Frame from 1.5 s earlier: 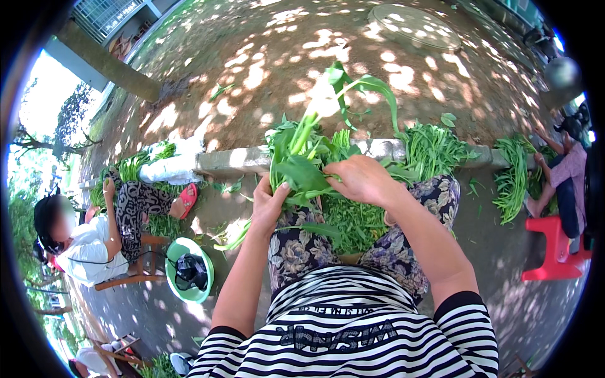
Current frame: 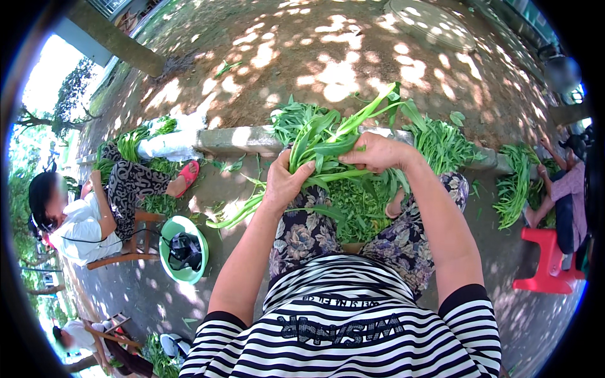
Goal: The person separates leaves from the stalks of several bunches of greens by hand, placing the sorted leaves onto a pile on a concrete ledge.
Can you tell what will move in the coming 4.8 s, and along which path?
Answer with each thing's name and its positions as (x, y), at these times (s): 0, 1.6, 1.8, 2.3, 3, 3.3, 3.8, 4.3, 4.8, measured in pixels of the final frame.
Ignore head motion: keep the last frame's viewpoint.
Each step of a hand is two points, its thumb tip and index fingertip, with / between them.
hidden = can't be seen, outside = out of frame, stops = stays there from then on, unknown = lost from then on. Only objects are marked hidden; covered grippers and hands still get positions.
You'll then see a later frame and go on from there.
bunch of water spinach stalks: (307, 156) (305, 152) (305, 149) (299, 146) (319, 152) (316, 164) (310, 161) (310, 164) (317, 185)
handful of leafy tips: (389, 180) (412, 191) (429, 196) (442, 207) (412, 226) (404, 227) (391, 226) (378, 225) (377, 227)
left hand: (312, 163)/(307, 154) (303, 157)/(304, 149) (297, 157)/(299, 149) (293, 158)/(297, 148) (304, 162)/(304, 157) (298, 159)/(305, 157) (290, 157)/(299, 152) (296, 166)/(294, 156) (329, 190)/(322, 177)
right hand: (342, 160)/(350, 166) (379, 177)/(371, 165) (416, 176)/(409, 166) (473, 170)/(467, 156) (415, 188)/(408, 181) (409, 189)/(402, 182) (380, 196)/(373, 189) (363, 199)/(358, 191) (359, 206)/(357, 192)

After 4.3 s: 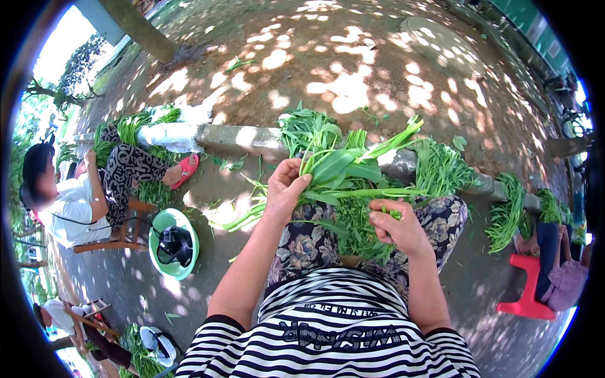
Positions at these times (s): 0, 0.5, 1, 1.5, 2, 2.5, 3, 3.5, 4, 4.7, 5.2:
bunch of water spinach stalks: (321, 175) (326, 197) (304, 202) (321, 200) (309, 178) (252, 79) (302, 159) (304, 160) (306, 149) stops
handful of leafy tips: (383, 242) (378, 246) (345, 241) (405, 227) (453, 212) (451, 161) (421, 136) (411, 125) (408, 131) (370, 129) (377, 134)
left hand: (308, 175)/(307, 165) (337, 202)/(332, 189) (329, 207)/(330, 186) (309, 221)/(305, 184) (294, 190)/(287, 174) (254, 98)/(239, 92) (295, 186)/(286, 176) (297, 194)/(289, 175) (312, 166)/(292, 149) (389, 174)/(390, 170) (387, 171)/(390, 177)
right hand: (372, 215)/(366, 207) (367, 221)/(365, 208) (343, 215)/(344, 192) (356, 205)/(356, 187) (424, 182)/(423, 171) (424, 154)/(423, 145) (409, 153)/(408, 152) (397, 152)/(397, 151) (399, 146)/(398, 143) (377, 143)/(376, 140) (382, 160)/(377, 153)

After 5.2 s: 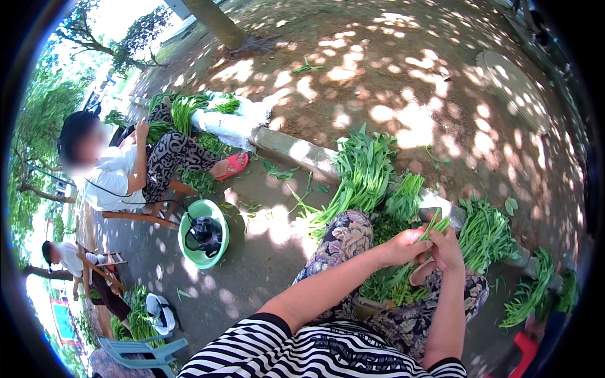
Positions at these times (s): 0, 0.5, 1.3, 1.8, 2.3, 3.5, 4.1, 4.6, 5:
handful of leafy tips: (433, 232) (435, 242) (470, 217) (466, 202) (425, 211) (419, 213) stops
large bundle of water spinach: (486, 236) (486, 236) (486, 236) (486, 236) (486, 236) (486, 236) (474, 249) (470, 251) (469, 251)
left hand: (431, 242)/(432, 248) (430, 250)/(429, 247) (423, 242)/(420, 243) (410, 183)/(414, 180) (398, 173)/(401, 171) (409, 171)/(410, 170) (416, 181)/(418, 182) (425, 195)/(426, 194) (430, 197)/(430, 197)
right hand: (431, 228)/(428, 215) (430, 238)/(429, 235) (490, 216)/(486, 219) (476, 195)/(475, 194) (426, 202)/(425, 202) (497, 247)/(495, 251) (441, 274)/(450, 289) (433, 277)/(448, 288) (437, 283)/(447, 288)

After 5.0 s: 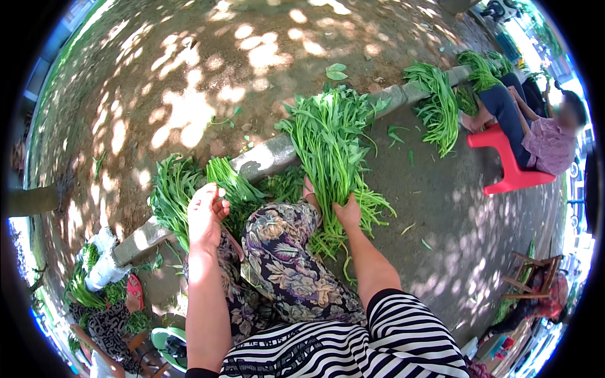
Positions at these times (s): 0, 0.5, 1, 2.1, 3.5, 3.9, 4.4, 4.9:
large bundle of water spinach: (331, 151) (331, 147) (331, 154) (331, 158) (341, 154) (344, 156) (360, 140) (363, 131)
left hand: (211, 188)/(214, 184) (214, 188)/(217, 184) (216, 185)/(220, 183) (285, 188)/(288, 192) (342, 173)/(347, 172) (342, 172)/(340, 169) (344, 178)/(340, 181) (346, 180)/(336, 179)
right hand: (334, 204)/(350, 195) (322, 195)/(343, 190) (337, 201)/(348, 195) (345, 189)/(331, 191) (347, 195)/(347, 181) (360, 190)/(359, 177) (378, 169)/(374, 161) (414, 135)/(405, 128)

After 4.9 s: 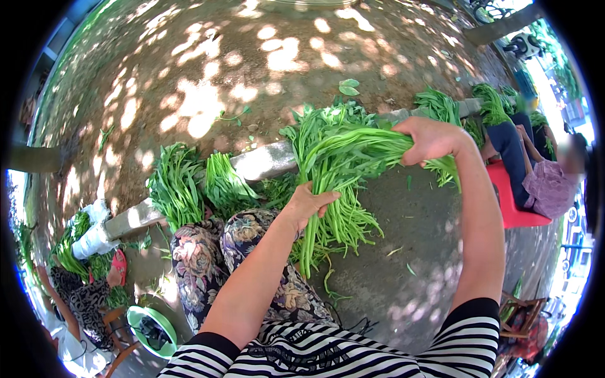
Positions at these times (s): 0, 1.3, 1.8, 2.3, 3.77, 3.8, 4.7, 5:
large bundle of water spinach: (357, 151) (330, 156) (332, 155) (293, 185) stops
bunch of water spinach stalks: (315, 197) (189, 156) (116, 168) (153, 245) (196, 314) (196, 313) (199, 309) (190, 299)
left hand: (337, 195)/(328, 192) (170, 122)/(178, 124) (120, 161)/(126, 162) (150, 269)/(162, 264) (178, 315)/(192, 324) (178, 315)/(192, 324) (180, 312)/(192, 323) (179, 319)/(188, 325)
right hand: (408, 161)/(401, 153) (329, 179)/(332, 173) (329, 190)/(338, 185) (324, 166)/(328, 153) (207, 295)/(199, 289) (208, 295)/(201, 289) (211, 285)/(213, 282) (273, 172)/(265, 171)

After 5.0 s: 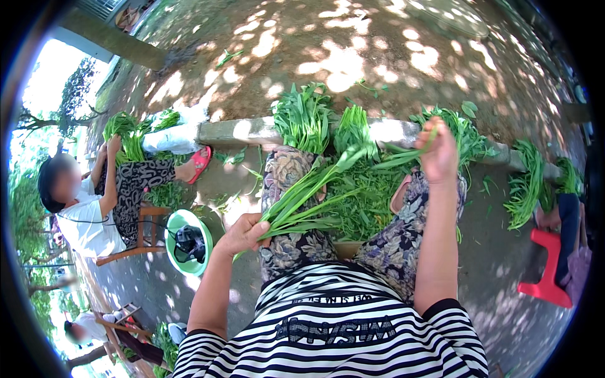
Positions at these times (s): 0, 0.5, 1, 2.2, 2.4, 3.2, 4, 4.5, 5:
leafy sprig: (406, 156) (409, 175) (390, 187) (355, 183) hidden hidden hidden hidden hidden
left hand: (269, 222)/(270, 235) (284, 227)/(273, 229) (283, 221)/(275, 228) (277, 207)/(279, 217) stops
right hand: (438, 124)/(432, 121) (419, 133)/(412, 133) (372, 154)/(370, 156) (340, 192)/(340, 188) (330, 190)/(328, 183) (325, 187)/(327, 179) (333, 194)/(336, 189) stops

